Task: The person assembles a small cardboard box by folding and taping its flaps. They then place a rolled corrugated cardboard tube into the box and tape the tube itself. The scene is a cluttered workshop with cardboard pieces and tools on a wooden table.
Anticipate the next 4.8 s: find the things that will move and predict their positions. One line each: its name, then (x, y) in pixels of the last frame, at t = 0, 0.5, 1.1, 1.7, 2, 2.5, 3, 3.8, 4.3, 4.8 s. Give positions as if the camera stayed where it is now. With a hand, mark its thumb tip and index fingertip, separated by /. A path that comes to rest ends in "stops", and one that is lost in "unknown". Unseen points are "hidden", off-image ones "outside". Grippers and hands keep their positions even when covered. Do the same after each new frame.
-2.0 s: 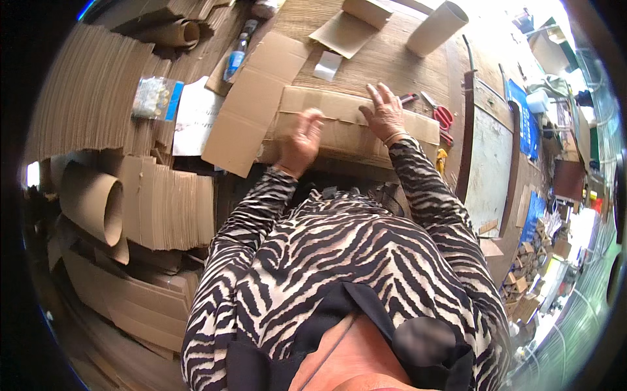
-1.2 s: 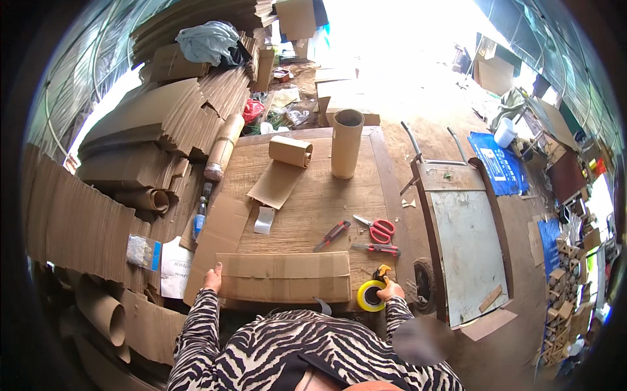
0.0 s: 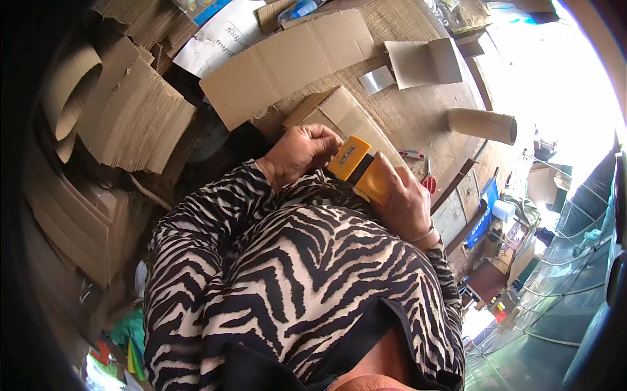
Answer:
long brown cardboard box: (343, 125) (343, 125) (341, 138) (338, 137) (341, 136) (347, 149) (343, 149) (360, 162) (384, 178) (394, 184)
yellow tape dispenser with tape roll: (362, 171) (352, 128) (340, 123) (345, 125) (365, 142) (430, 232) (444, 248) (434, 237) (435, 244) (408, 216)
left hand: (336, 140)/(339, 145) (283, 77)/(279, 82) (311, 110)/(306, 113) (306, 110)/(311, 111) (337, 99)/(326, 95) (322, 82)/(307, 78) (308, 68)/(290, 62) (409, 197)/(423, 184) (410, 203)/(425, 193) (397, 221)/(403, 213)
right hand: (378, 194)/(380, 157) (381, 174)/(381, 141) (374, 169)/(374, 138) (370, 163)/(370, 136) (372, 165)/(372, 138) (417, 225)/(422, 205) (425, 248)/(434, 234) (416, 235)/(424, 223) (416, 246)/(426, 233) (393, 219)/(398, 205)

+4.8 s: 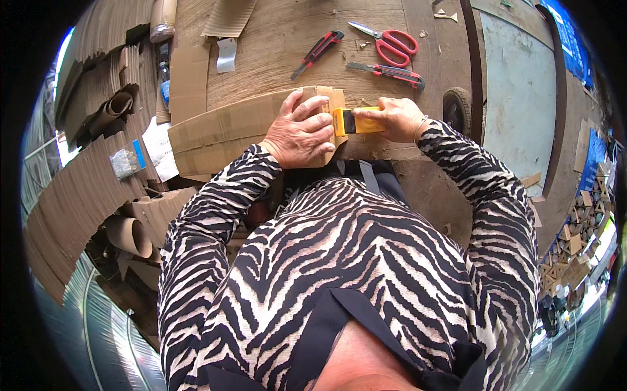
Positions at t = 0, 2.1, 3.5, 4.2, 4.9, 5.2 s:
long brown cardboard box: (253, 132) (249, 130) (231, 147) (226, 143) (252, 140) (257, 142)
yellow tape dispenser with tape roll: (359, 121) (401, 129) (401, 129) (401, 129) (408, 120) (385, 109)
left hand: (331, 146)/(330, 131) (202, 134)/(173, 133) (198, 153)/(205, 152) (185, 133)/(164, 124) (321, 91)/(309, 79) (315, 117)/(311, 110)
right hand: (379, 130)/(357, 113) (344, 115)/(343, 104) (346, 117)/(353, 101) (361, 109)/(365, 96) (390, 132)/(409, 111) (402, 120)/(403, 103)

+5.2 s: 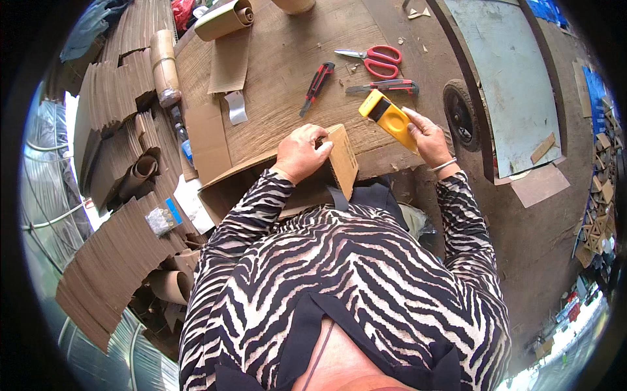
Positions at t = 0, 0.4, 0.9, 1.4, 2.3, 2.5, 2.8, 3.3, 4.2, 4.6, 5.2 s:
long brown cardboard box: (284, 176) (288, 171) (282, 170) (282, 170) (285, 165) (285, 166) (286, 163) (287, 158) (286, 163) (287, 156) (306, 149)
yellow tape dispenser with tape roll: (389, 119) (371, 129) (354, 119) (375, 147) (381, 148) (381, 151) (380, 155) (388, 141) (375, 171) stops
left hand: (330, 143)/(324, 138) (320, 122)/(328, 126) (320, 109)/(322, 113) (275, 125)/(272, 128) (298, 135)/(312, 138) (293, 146)/(290, 142) (290, 146)/(293, 143) (285, 131)/(291, 123) (270, 167)/(283, 158) (288, 175)/(297, 152) (321, 156)/(335, 147)
right hand: (407, 125)/(403, 109) (383, 140)/(376, 107) (379, 139)/(361, 100) (388, 151)/(372, 124) (393, 154)/(376, 128) (392, 157)/(377, 131) (390, 159)/(376, 134) (399, 139)/(383, 119) (386, 168)/(374, 149) (383, 167)/(371, 149) (376, 173)/(367, 152)

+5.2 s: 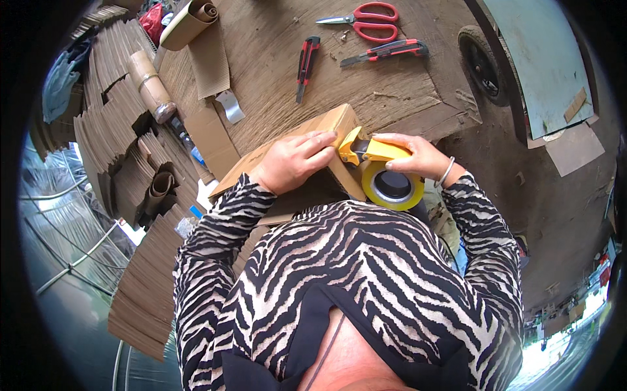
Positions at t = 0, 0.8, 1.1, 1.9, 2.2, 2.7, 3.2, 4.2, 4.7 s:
long brown cardboard box: (294, 171) (296, 183) (279, 174) (259, 187) (257, 190) (258, 194) (248, 165) (259, 166) (246, 183)
yellow tape dispenser with tape roll: (384, 169) (383, 207) (365, 187) (329, 176) (318, 171) (293, 195) (289, 171) (302, 213) (302, 211)
left hand: (321, 160)/(334, 148) (320, 128)/(329, 123) (300, 94)/(311, 89) (314, 152)/(311, 146) (319, 151)/(314, 147) (323, 144)/(318, 129) (255, 189)/(250, 181) (253, 94)/(250, 95) (276, 209)/(277, 196)
right hand: (389, 167)/(376, 139) (390, 210)/(392, 180) (377, 187)/(381, 158) (338, 175)/(344, 150) (329, 176)/(343, 154) (297, 198)/(310, 177) (290, 171)/(303, 144) (303, 211)/(303, 189) (301, 209)/(300, 187)

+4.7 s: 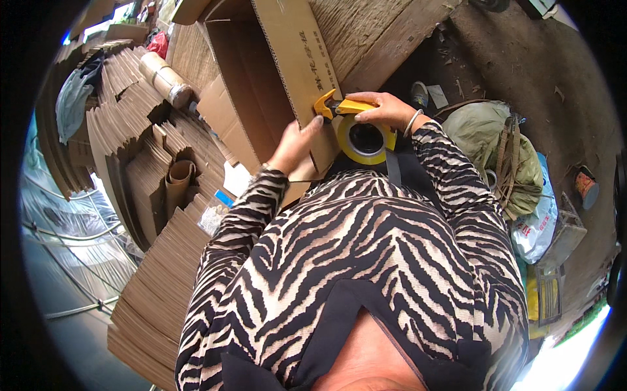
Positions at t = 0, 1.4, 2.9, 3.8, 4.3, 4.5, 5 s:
long brown cardboard box: (274, 83) (279, 64) (280, 69) (291, 68) (295, 74) (301, 72) (300, 80)
yellow tape dispenser with tape roll: (359, 127) (384, 132) (368, 121) (345, 83) (323, 93) (314, 99) (330, 86)
left hand: (321, 118)/(319, 111) (347, 115)/(344, 103) (336, 29)/(339, 12) (362, 37)/(357, 31) (356, 19)/(351, 14) (351, 17)/(347, 14) (348, 12)/outside
right hand: (357, 118)/(348, 99) (391, 115)/(375, 95) (383, 116)/(377, 94) (366, 90)/(377, 67) (344, 97)/(356, 75) (337, 106)/(345, 83) (356, 85)/(358, 64)

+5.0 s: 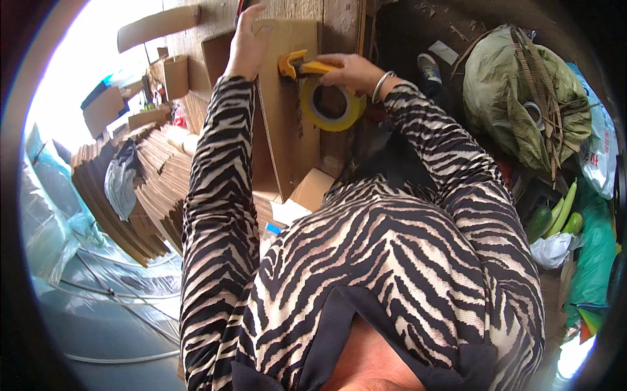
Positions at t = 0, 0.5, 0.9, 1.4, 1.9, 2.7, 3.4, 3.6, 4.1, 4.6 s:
long brown cardboard box: (269, 103) (273, 108) (272, 103) (271, 99) (267, 95) (274, 110) (274, 105) (291, 110) (280, 101) (318, 99)
yellow tape dispenser with tape roll: (325, 93) (385, 63) (334, 101) (330, 108) (349, 109) outside outside stops
left hand: (269, 25)/(260, 8) (268, 36)/(259, 14) (265, 31)/(260, 19) (267, 32)/(263, 21) (275, 32)/(269, 24) (324, 98)/(317, 94) (302, 186)/(280, 198) (300, 172)/(277, 180) (288, 181)/(266, 184) (300, 178)/(301, 186)
right hand: (323, 80)/(319, 61) (388, 47)/(370, 33) (337, 91)/(331, 69) (328, 102)/(322, 80) (329, 96)/(327, 98) outside (318, 82)/(323, 78) outside/(341, 6) (257, 19)/(247, 22) (211, 25)/(207, 24)

